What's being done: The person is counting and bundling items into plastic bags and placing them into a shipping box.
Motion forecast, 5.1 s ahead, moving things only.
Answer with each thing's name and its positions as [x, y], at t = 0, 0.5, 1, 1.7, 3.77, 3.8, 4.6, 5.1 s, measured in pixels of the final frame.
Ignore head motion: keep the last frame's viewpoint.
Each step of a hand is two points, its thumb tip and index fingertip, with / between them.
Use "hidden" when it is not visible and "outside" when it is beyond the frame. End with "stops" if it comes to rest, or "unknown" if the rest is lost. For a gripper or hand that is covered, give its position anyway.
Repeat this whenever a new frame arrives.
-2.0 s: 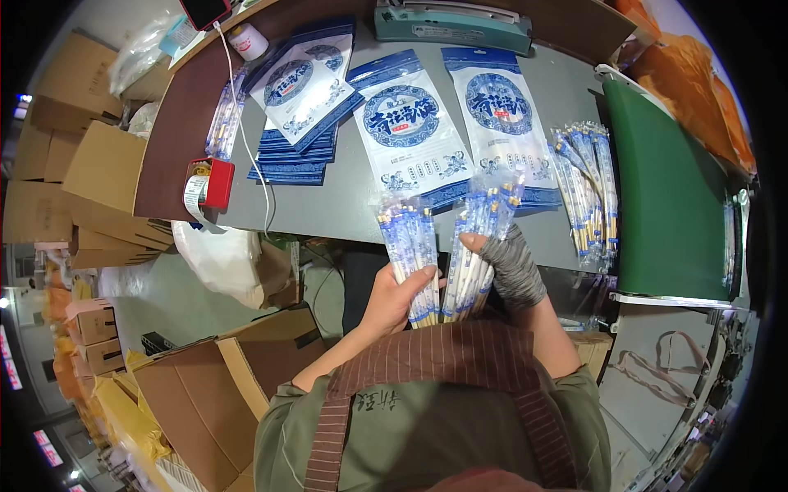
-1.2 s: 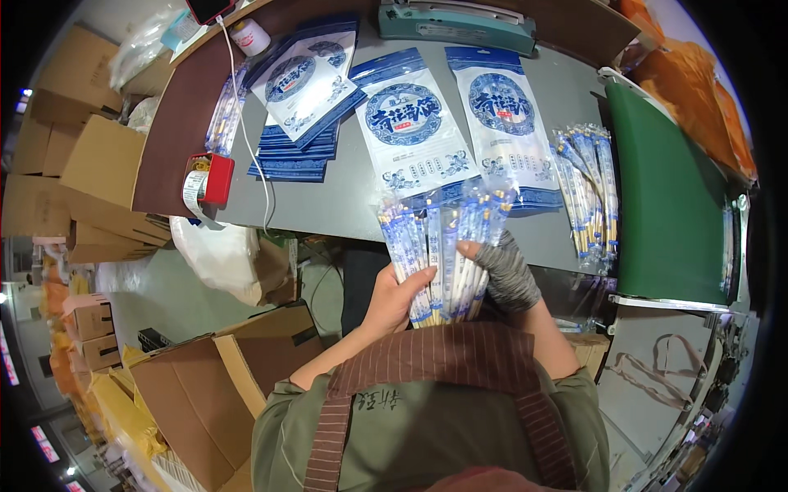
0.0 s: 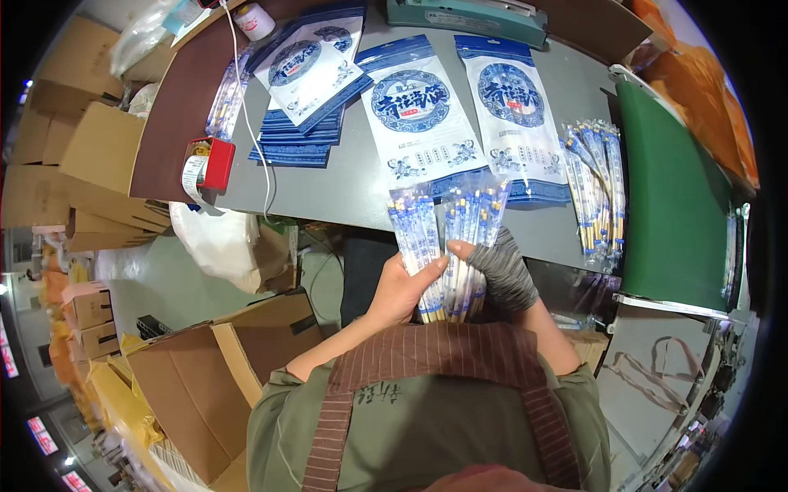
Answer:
bundle of wrapped chopsticks: [446, 250] [450, 249] [453, 251] [455, 252] [538, 229] [541, 230] [558, 241] [542, 251]
left hand: [440, 260]/[443, 243] [444, 264]/[445, 248] [442, 264]/[441, 247] [442, 266]/[444, 249] [254, 80]/[219, 61] [293, 102]/[260, 75] [451, 228]/[448, 192] [417, 195]/[421, 178]
right hand: [460, 243]/[455, 215] [462, 240]/[461, 209] [473, 240]/[466, 210] [468, 246]/[461, 218] [536, 211]/[534, 194] [536, 208]/[533, 192] [541, 248]/[538, 207] [522, 256]/[525, 218]

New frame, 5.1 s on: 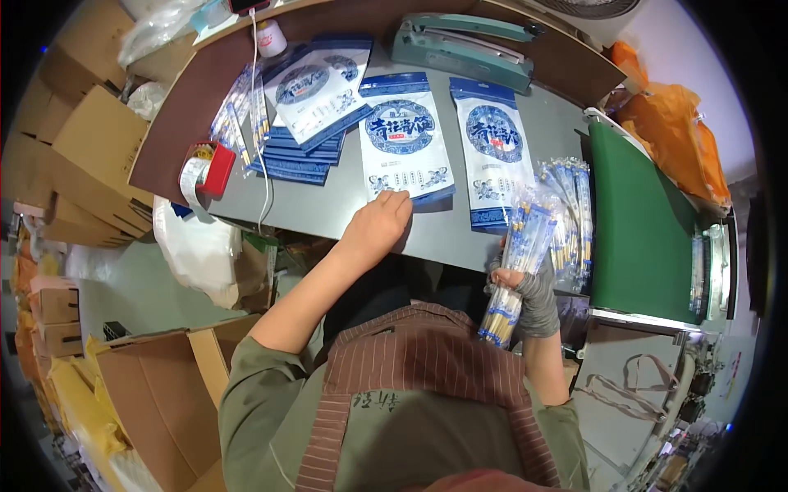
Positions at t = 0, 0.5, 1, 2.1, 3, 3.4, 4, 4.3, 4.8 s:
bundle of wrapped chopsticks: [517, 268] [478, 254] [488, 303] hidden hidden hidden hidden hidden hidden
bundle of wrapped chopsticks: [570, 221] [570, 221] [570, 221] [570, 221] [570, 221] [527, 209] [594, 148] [564, 179] [479, 237]
blue and white plastic bag: [405, 140] [416, 173] [414, 169] [421, 100] [378, 135] stops
left hand: [403, 218]/[408, 203] [423, 231]/[428, 221] [448, 243]/[456, 232] [381, 43]/[388, 30] [463, 187]/[470, 159] [535, 209]/[520, 171] [580, 190]/[541, 110] [531, 241]/[536, 188] [471, 271]/[470, 253]
right hand: [499, 271]/[501, 241] [449, 269]/[460, 241] [455, 274]/[469, 251] [479, 22]/[464, 24] [464, 196]/[479, 170] [552, 196]/[575, 186] [555, 160]/[568, 139] [536, 185]/[563, 147] [497, 239]/[492, 219]

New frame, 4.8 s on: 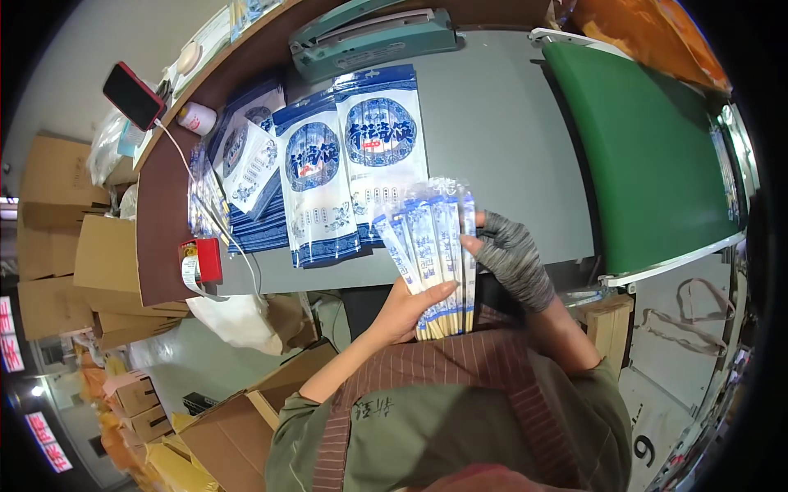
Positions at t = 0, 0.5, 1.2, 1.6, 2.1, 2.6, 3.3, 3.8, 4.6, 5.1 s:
bundle of wrapped chopsticks: [435, 258] [457, 260] [453, 264] [444, 264] [443, 267] [446, 272] [447, 275] stops
right hand: [465, 245]/[458, 219] [488, 244]/[474, 235] [477, 249]/[469, 236] [477, 239]/[473, 227] [467, 250]/[469, 251] [486, 247]/[479, 245] [465, 258]/[455, 241] [469, 257]/[461, 243] [463, 262]/[451, 246] [465, 264]/[463, 246]

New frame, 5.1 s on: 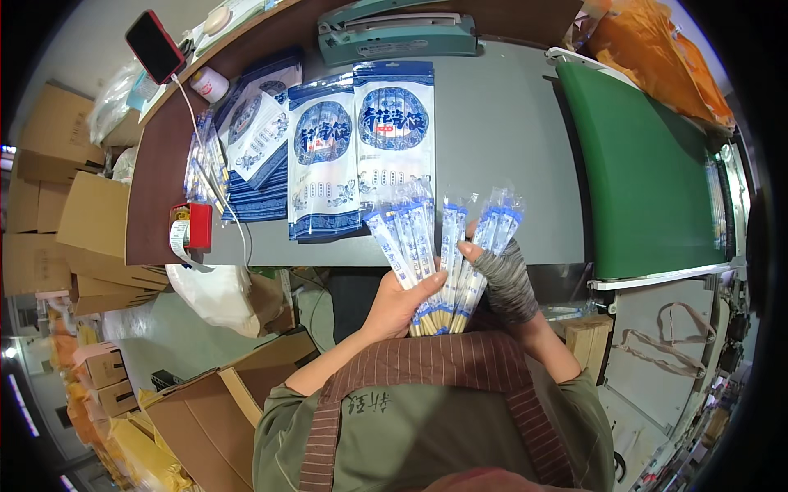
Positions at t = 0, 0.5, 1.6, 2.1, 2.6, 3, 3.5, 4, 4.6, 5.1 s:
left hand: [442, 277]/[445, 261] [437, 272]/[440, 255] [430, 267]/[438, 259] [438, 273]/[439, 256] [433, 268]/[441, 257] unknown
right hand: [468, 247]/[466, 233] [474, 243]/[466, 231] [470, 241]/[465, 225] [471, 235]/[455, 215] [466, 238]/[457, 217] [459, 242]/[452, 215] [452, 244]/[445, 218] [454, 248]/[449, 223] [447, 251]/[445, 225] [447, 253]/[447, 222]

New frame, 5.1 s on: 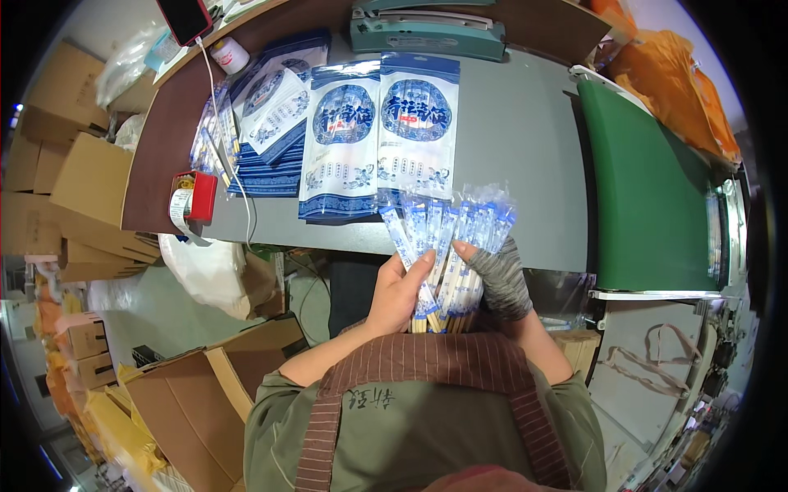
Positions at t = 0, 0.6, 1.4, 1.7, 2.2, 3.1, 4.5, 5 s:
bundle of wrapped chopsticks: [447, 261] [446, 260] [489, 258] [476, 252] [461, 268] [491, 266] [503, 289] [477, 328]
blue and white plastic bag: [275, 109] [275, 109] [275, 109] [275, 109] [275, 109] [326, 66] [498, 156] [506, 224]
left hand: [428, 253]/[436, 242] [408, 247]/[433, 243] [496, 309]/[512, 286] [486, 294]/[496, 277] [441, 279]/[440, 267] [365, 99]/[353, 99] [495, 227]/[492, 221] [478, 310]/[494, 301]
right hand: [462, 245]/[463, 216] [461, 244]/[464, 217] [498, 224]/[482, 180] [472, 174]/[472, 175] [457, 204]/[459, 199] [508, 207]/[506, 204] [522, 228]/[516, 220] [485, 328]/[490, 305]

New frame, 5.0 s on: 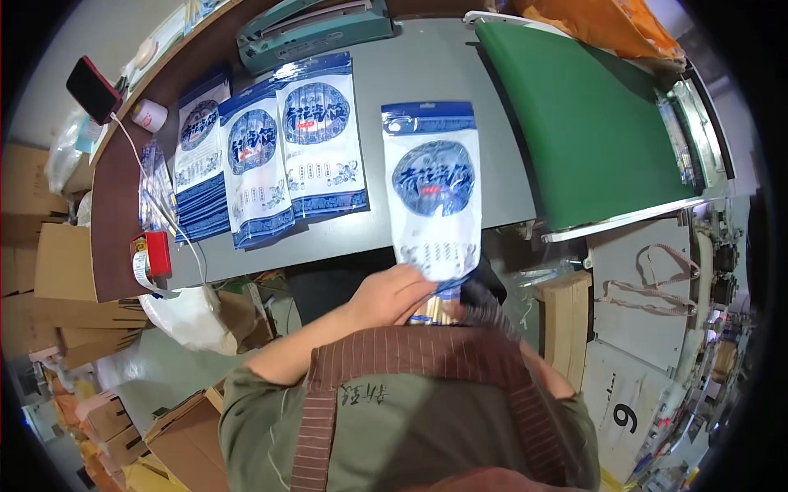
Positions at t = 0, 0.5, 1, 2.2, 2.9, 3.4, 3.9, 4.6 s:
bundle of wrapped chopsticks: [436, 307] [415, 181] [423, 161] hidden hidden hidden hidden hidden
blue and white plastic bag: [433, 197] [399, 108] [411, 81] [428, 17] [308, 132] [378, 195] [210, 408] [283, 431]
stack of filled chopstick bags: [320, 135] [320, 135] [320, 135] [320, 135] [319, 148] [405, 199] [227, 350] [289, 429]
left hand: [424, 291]/[436, 279] [382, 188]/[384, 171] [410, 149]/[406, 121] outside [310, 219]/[312, 196] [380, 290]/[379, 252] [213, 436]/[202, 392] [281, 431]/[284, 424]
right hand: [444, 306]/[444, 282] [441, 180]/[444, 151] [427, 135]/[437, 101] outside [359, 198]/[343, 183] [470, 141]/[416, 151] [197, 382]/[203, 360] [275, 396]/[244, 401]

